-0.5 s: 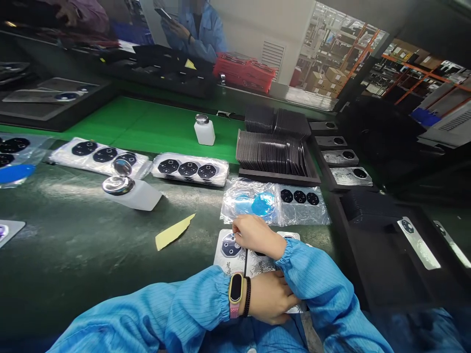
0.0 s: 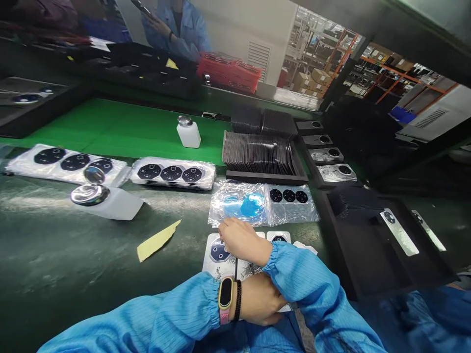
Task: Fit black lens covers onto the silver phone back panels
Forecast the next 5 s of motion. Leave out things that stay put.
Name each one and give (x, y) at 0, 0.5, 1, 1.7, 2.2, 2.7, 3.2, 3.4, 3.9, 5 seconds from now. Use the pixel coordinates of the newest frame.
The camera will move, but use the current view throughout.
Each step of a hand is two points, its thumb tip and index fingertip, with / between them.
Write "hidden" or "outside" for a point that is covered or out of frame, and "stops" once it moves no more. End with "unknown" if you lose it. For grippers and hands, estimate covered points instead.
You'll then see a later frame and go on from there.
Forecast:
blue protective film: hidden hidden (215, 259) (250, 204) stops
white wiping cloth: (305, 248) (305, 248) (305, 248) hidden hidden (306, 250) (306, 251) (306, 258) (308, 301) (305, 288)
left hand: (282, 317)/(292, 295) (282, 316)/(293, 298) (282, 320)/(289, 308) (283, 317)/(291, 293) (282, 319)/(293, 291) (283, 317)/(296, 290) (288, 319)/(296, 291) (301, 310)/(303, 293) (302, 292)/(302, 302) (300, 309)/(302, 317)
right hand: (225, 238)/(221, 236) (223, 238)/(222, 241) (220, 262)/(222, 264) (256, 206)/(252, 211) (265, 197)/(258, 194) (302, 243)/(296, 245) (299, 241)/(294, 247) (302, 251)/(298, 254) (296, 297)/(295, 302) (294, 283)/(297, 290)

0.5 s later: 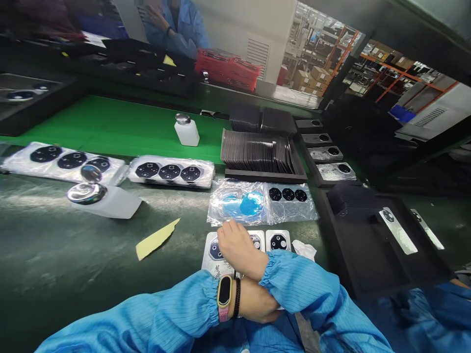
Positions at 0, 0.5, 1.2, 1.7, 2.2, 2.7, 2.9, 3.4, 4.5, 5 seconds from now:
blue protective film: hidden (214, 257) (249, 203) stops
white wiping cloth: (305, 251) (305, 251) hidden hidden (304, 249) (305, 249) (305, 257) (306, 299) (304, 286) hidden
left hand: (281, 314)/(291, 296) (281, 317)/(288, 306) (282, 314)/(290, 291) (280, 316)/(292, 289) (282, 314)/(294, 288) (286, 317)/(294, 289) (299, 307)/(301, 291) (300, 290)/(300, 300) (299, 307)/(300, 315) (290, 306)/(294, 287)
right hand: (222, 237)/(221, 239) (219, 260)/(221, 263) (255, 205)/(251, 210) (264, 196)/(257, 193) (301, 242)/(295, 244) (298, 240)/(293, 245) (301, 250)/(297, 253) (294, 295)/(293, 300) (292, 281)/(295, 288) (283, 246)/(281, 255)

